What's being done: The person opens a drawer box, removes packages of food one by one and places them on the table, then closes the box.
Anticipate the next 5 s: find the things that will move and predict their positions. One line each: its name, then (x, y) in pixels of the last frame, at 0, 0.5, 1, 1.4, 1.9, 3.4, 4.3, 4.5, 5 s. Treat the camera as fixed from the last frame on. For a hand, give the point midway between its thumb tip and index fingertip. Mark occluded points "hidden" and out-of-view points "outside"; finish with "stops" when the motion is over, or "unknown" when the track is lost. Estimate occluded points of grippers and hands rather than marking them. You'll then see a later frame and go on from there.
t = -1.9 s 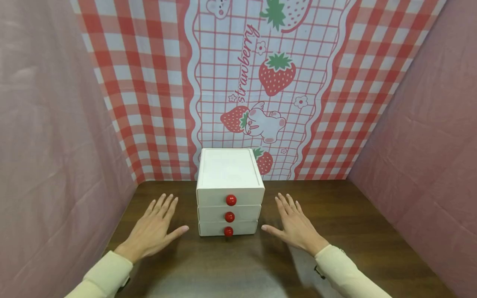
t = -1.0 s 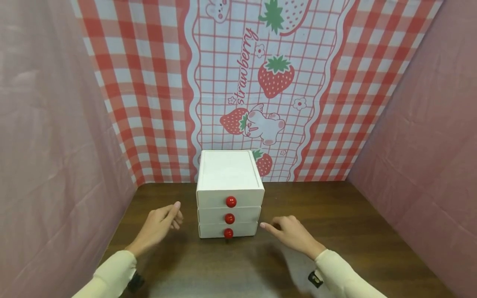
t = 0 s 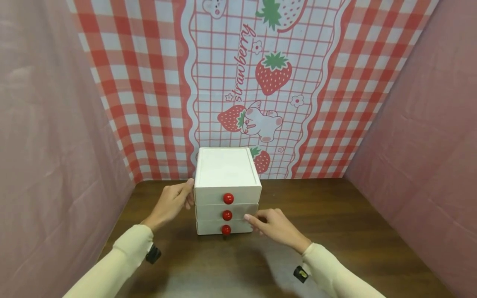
right hand: (253, 223) (244, 218) (237, 211) (235, 204) (235, 200) (230, 201) (230, 207) stops

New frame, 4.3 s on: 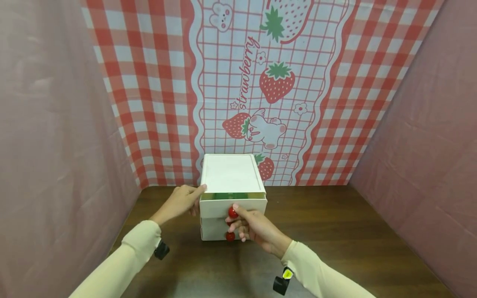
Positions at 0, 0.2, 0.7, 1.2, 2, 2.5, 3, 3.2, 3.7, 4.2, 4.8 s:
white top drawer with red knob: (232, 206) (232, 206) (232, 206) (232, 207) (233, 210) (233, 210) (233, 211) (234, 212) (234, 213) stops
right hand: (235, 213) (235, 212) (235, 213) (236, 214) (236, 218) (236, 220) (236, 222) (236, 223) (236, 226) stops

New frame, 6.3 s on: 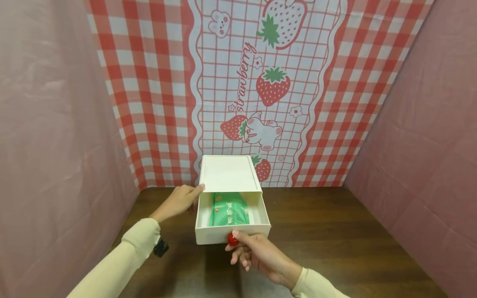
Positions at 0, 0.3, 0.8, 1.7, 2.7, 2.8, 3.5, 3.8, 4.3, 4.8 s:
right hand: (234, 240) (234, 243) (235, 246) (236, 250) (236, 252) (236, 252) (250, 271) (257, 247) (254, 224) (250, 225)

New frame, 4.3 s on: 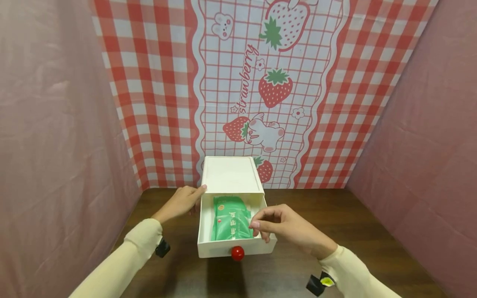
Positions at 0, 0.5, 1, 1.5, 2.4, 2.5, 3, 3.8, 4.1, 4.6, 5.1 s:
green food pouch: (233, 219) (233, 219) (233, 219) (233, 219) (231, 216) (230, 216) (225, 212) (230, 189) (235, 190) (241, 188) (252, 178)
right hand: (257, 226) (252, 227) (252, 232) (256, 230) (253, 230) (251, 229) (248, 219) (253, 185) (257, 177) (260, 173) (270, 157)

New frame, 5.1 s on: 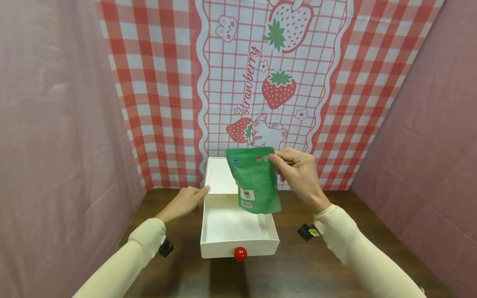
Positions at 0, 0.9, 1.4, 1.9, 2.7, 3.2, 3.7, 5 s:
green food pouch: (255, 180) (286, 177) (304, 183) (308, 193) (305, 199) (292, 197) (294, 205) (296, 229)
right hand: (273, 159) (305, 154) (320, 160) (323, 173) (316, 182) (305, 180) (310, 196) (318, 239)

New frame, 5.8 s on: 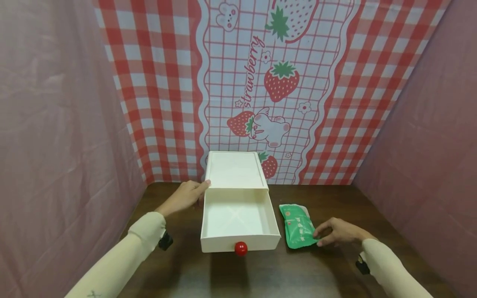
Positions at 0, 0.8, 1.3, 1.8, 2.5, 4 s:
right hand: (319, 239) (315, 234) (309, 232) (301, 238) (294, 249) (276, 263)

